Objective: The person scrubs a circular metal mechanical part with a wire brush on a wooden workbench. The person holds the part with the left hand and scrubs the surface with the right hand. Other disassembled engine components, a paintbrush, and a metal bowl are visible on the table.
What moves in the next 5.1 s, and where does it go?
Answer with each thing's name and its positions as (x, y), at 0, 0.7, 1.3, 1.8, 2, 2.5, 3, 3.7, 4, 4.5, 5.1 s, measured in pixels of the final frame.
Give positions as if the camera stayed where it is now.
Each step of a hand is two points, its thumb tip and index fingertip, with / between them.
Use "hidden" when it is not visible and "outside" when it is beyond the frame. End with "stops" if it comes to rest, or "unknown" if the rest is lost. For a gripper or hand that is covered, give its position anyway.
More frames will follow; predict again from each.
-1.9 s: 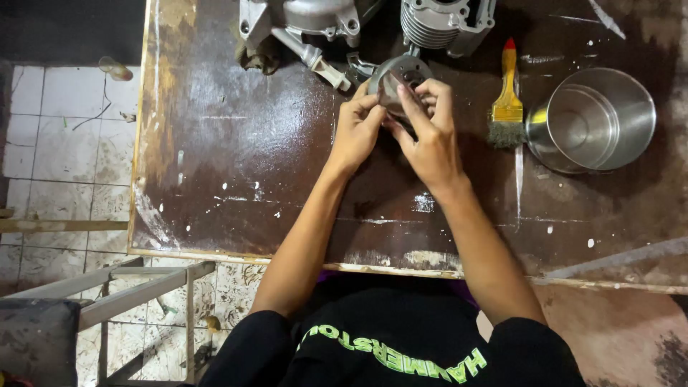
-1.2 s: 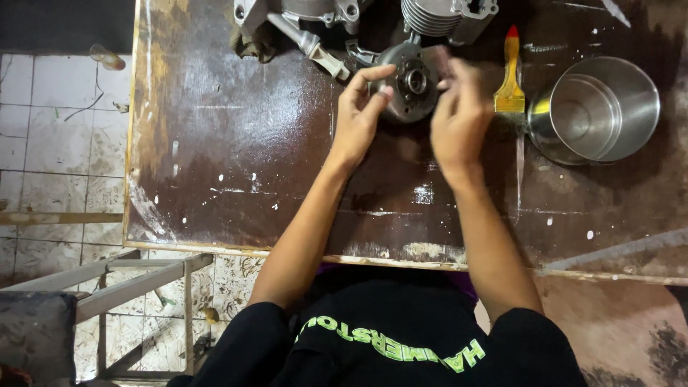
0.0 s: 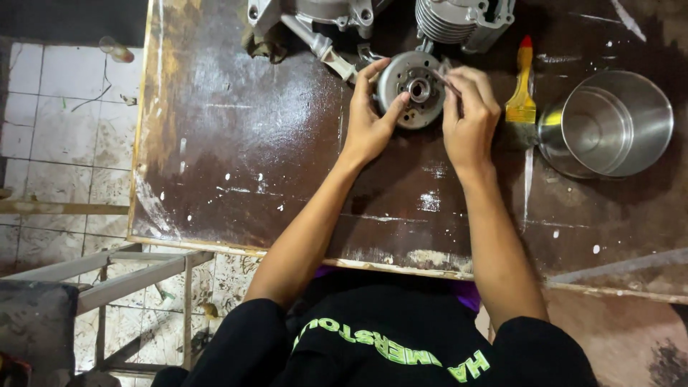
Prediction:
reddish-brown abrasive pad: (442, 72) (440, 66) (436, 66) (439, 72) (433, 67) (442, 80) (437, 80) (425, 66) (419, 70) (423, 61) (411, 69)
left hand: (407, 95)/(385, 60) (406, 93)/(390, 50) (406, 94)/(386, 50) (405, 93)/(386, 51) (403, 91)/(385, 50) (401, 89)/(390, 52) (399, 87)/(388, 51) (403, 90)/(392, 52) (402, 90)/(390, 53) (397, 105)/(390, 49) (393, 103)/(388, 51)
right hand: (447, 91)/(443, 73) (443, 101)/(425, 65) (439, 108)/(427, 64) (428, 114)/(432, 75) (425, 106)/(429, 68) (414, 116)/(437, 78) (422, 120)/(432, 83) (435, 104)/(420, 72) (434, 93)/(423, 71) (417, 94)/(426, 68) (406, 93)/(412, 71)

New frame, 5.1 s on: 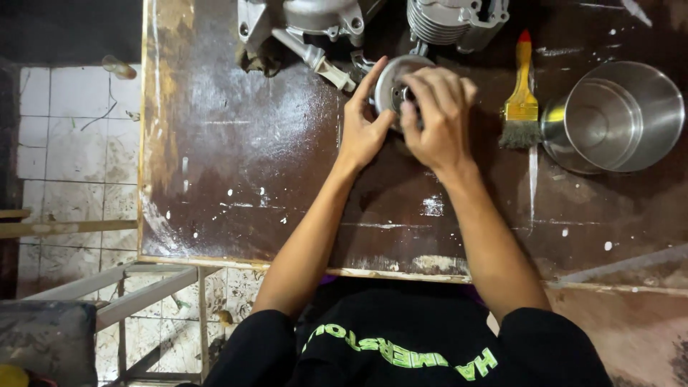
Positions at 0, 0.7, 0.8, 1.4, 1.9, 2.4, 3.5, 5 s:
reddish-brown abrasive pad: (407, 77) (413, 78) (416, 69) (422, 71) (414, 72) (416, 76) (418, 71) (417, 69)
right hand: (403, 102)/(409, 79) (406, 105)/(403, 89) (413, 94)/(411, 75) (416, 99)/(424, 72) (416, 98)/(419, 74) (408, 96)/(415, 83) (405, 104)/(411, 85) (414, 100)/(421, 76)

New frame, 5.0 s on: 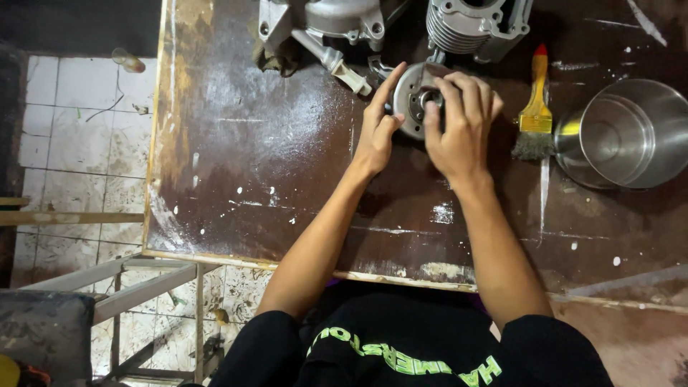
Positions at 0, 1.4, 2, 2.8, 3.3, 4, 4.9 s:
reddish-brown abrasive pad: (433, 75) (441, 76) (431, 79) (449, 85) (446, 91) (442, 84) (433, 92)
right hand: (429, 106)/(436, 82) (429, 105)/(433, 80) (430, 116)/(443, 79) (439, 119)/(464, 81) (443, 112)/(458, 86) (452, 97)/(465, 79) (425, 116)/(437, 83)

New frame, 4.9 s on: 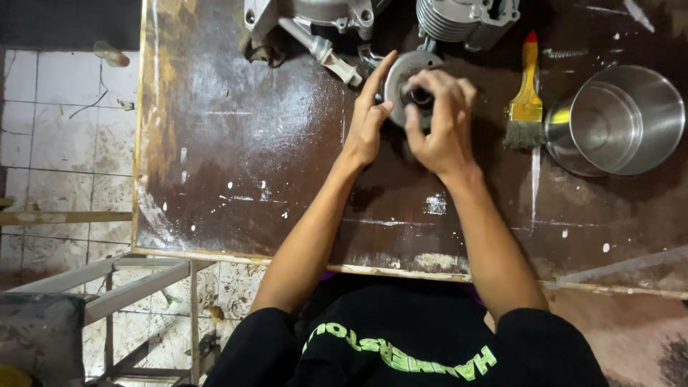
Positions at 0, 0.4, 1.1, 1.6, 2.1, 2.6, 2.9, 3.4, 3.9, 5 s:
round metal flywheel rotor: (417, 89) (418, 89) (418, 89) (416, 88) (417, 89) (420, 91) (422, 91) (433, 98) (421, 86) (423, 87)
reddish-brown abrasive pad: (421, 81) (428, 71) (442, 80) (443, 92) (442, 91) (436, 113) (438, 122) (487, 96) (450, 100) (443, 101)
left hand: (388, 109)/(393, 54) (388, 107)/(391, 55) (390, 108)/(393, 53) (393, 110)/(390, 54) (395, 110)/(393, 54) (395, 112)/(392, 56) (400, 100)/(395, 57) (419, 99)/(407, 68) (408, 93)/(390, 57) (397, 91)/(396, 72)
right hand: (414, 105)/(425, 71) (427, 94)/(425, 71) (439, 91)/(449, 51) (438, 110)/(444, 98) (442, 115)/(439, 78) (430, 151)/(438, 109) (440, 145)/(445, 112) (486, 103)/(495, 99) (452, 117)/(455, 100) (434, 128)/(442, 102)

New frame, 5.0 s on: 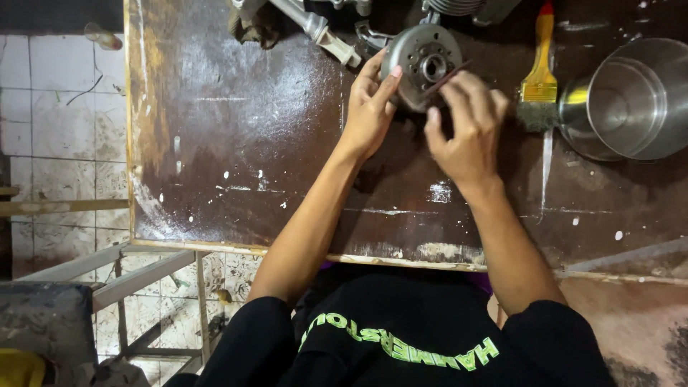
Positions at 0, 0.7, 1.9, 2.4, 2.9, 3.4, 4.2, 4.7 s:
reddish-brown abrasive pad: (444, 83) (445, 78) (447, 95) (451, 71) (455, 72) (458, 69) (467, 56) (459, 55)
left hand: (395, 71)/(395, 50) (399, 74)/(391, 45) (367, 68)/(395, 41) (365, 67)/(394, 41) (364, 66)/(398, 41) (400, 77)/(395, 43) (403, 72)/(395, 39) (398, 69)/(394, 35)
right hand: (434, 112)/(444, 84) (428, 111)/(440, 89) (427, 105)/(445, 101) (442, 106)/(441, 90) (442, 103)/(443, 88) (439, 100)/(443, 84) (453, 87)/(457, 69) (447, 98)/(448, 76)

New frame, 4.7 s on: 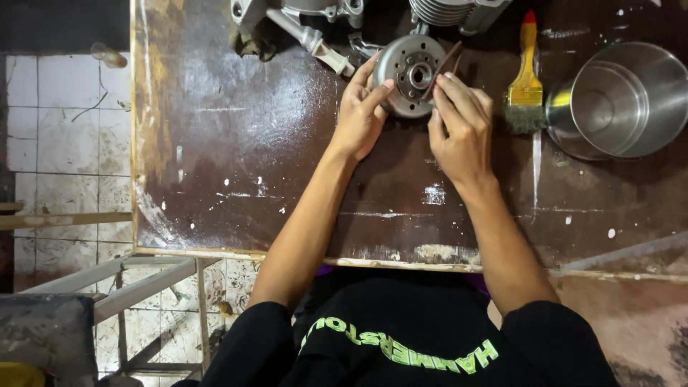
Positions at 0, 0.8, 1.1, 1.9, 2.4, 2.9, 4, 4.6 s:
right hand: (436, 108)/(436, 87) (441, 98)/(443, 78) (444, 101)/(444, 80) (443, 99)/(445, 77) (441, 106)/(441, 89) (447, 102)/(446, 84) stops

